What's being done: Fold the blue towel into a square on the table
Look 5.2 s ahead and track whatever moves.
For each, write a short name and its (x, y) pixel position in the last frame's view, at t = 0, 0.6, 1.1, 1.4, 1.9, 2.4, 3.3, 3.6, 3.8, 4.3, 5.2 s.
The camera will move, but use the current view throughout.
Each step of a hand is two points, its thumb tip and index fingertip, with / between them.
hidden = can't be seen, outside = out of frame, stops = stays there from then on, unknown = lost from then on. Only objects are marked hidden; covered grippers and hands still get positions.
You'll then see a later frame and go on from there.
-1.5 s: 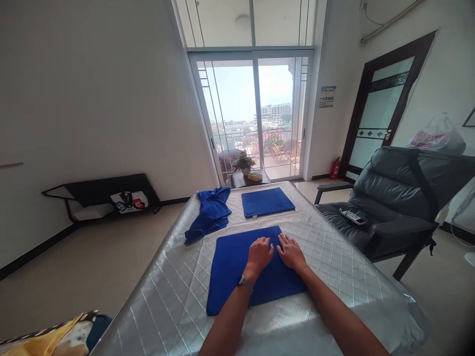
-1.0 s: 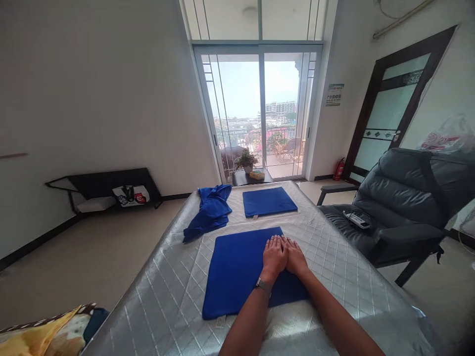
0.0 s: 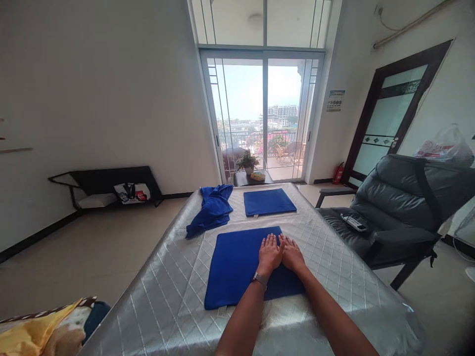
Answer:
left hand: (283, 244)/(278, 235) (269, 245)/(262, 236) (252, 248)/(245, 239) (243, 252)/(235, 243) (236, 257)/(225, 248) (236, 257)/(226, 247) (284, 269)/(280, 252) (288, 262)/(281, 248) (282, 264)/(275, 249) (252, 270)/(241, 256) (235, 285)/(224, 267)

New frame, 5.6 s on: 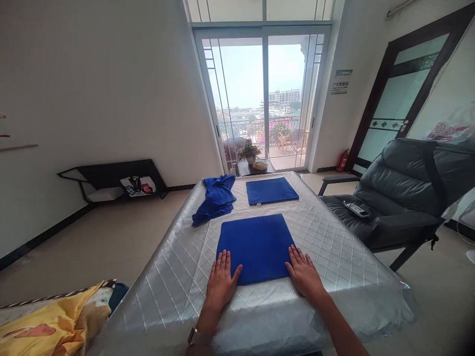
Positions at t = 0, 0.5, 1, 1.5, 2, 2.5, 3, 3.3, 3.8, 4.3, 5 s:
left hand: (240, 267)/(228, 252) (291, 269)/(285, 250) (286, 273)/(280, 253) (264, 279)/(258, 260) (244, 288)/(238, 269) (233, 299)/(224, 283) (290, 257)/(286, 241) (291, 257)/(287, 241) (272, 253)/(264, 239) (248, 255)/(238, 243) (235, 261)/(227, 246)

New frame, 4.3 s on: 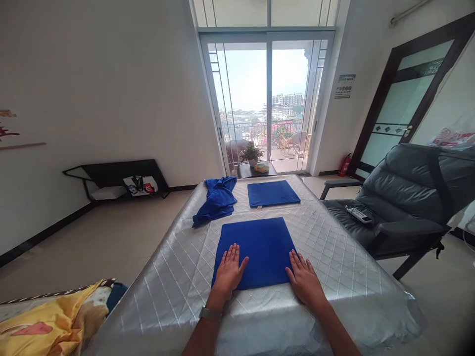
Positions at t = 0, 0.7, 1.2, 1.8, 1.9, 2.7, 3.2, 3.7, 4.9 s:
left hand: (247, 259)/(238, 247) (234, 265)/(226, 250) (235, 265)/(226, 250) (233, 264)/(226, 248) (238, 263)/(231, 247) (289, 249)/(286, 236) (280, 245)/(271, 233) (254, 244)/(244, 234) (238, 241)/(226, 235)
right hand: (287, 269)/(289, 253) (289, 269)/(289, 254) (288, 255)/(287, 243) (284, 251)/(286, 239) (284, 251)/(286, 239) (288, 253)/(286, 240) (283, 251)/(286, 239) unknown

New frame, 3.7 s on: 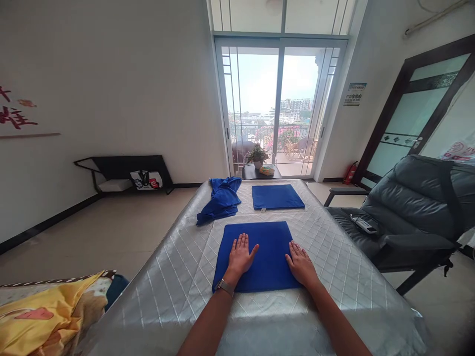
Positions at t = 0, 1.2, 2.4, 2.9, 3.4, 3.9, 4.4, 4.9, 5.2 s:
left hand: (258, 246)/(247, 236) (241, 242)/(230, 235) (289, 243)/(281, 233) (268, 241)/(260, 231) (245, 239)/(235, 232) (238, 238)/(229, 232) (239, 238)/(228, 232) (235, 237)/(226, 232) (234, 234)/(227, 228)

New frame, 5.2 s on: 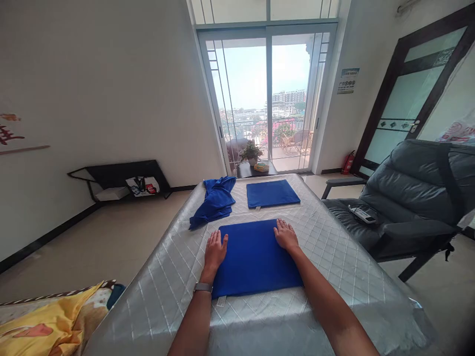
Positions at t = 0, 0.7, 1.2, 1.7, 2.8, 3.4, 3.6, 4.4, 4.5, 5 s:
left hand: (227, 236)/(220, 230) (284, 229)/(280, 221) (279, 230)/(274, 221) (275, 228)/(266, 221) (268, 227)/(257, 220) (265, 228)/(255, 221) (260, 228)/(250, 221) unknown

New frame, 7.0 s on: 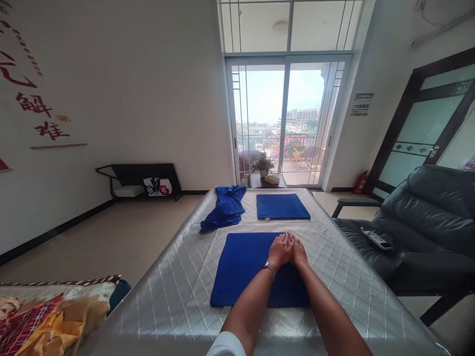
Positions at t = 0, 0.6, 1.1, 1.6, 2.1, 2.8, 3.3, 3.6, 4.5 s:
left hand: (295, 243)/(290, 233) (287, 241)/(278, 233) (275, 240)/(267, 232) (251, 240)/(243, 232) (243, 240)/(237, 233) (243, 240)/(236, 233) (291, 251)/(286, 238) (294, 256)/(288, 246) (244, 266)/(235, 252)
right hand: (288, 247)/(285, 234) (283, 242)/(286, 233) (282, 241)/(287, 233) (282, 241)/(287, 233) (282, 241)/(287, 233) (287, 260)/(291, 248) (288, 263)/(290, 249) (289, 264)/(290, 249) (287, 260)/(291, 248)

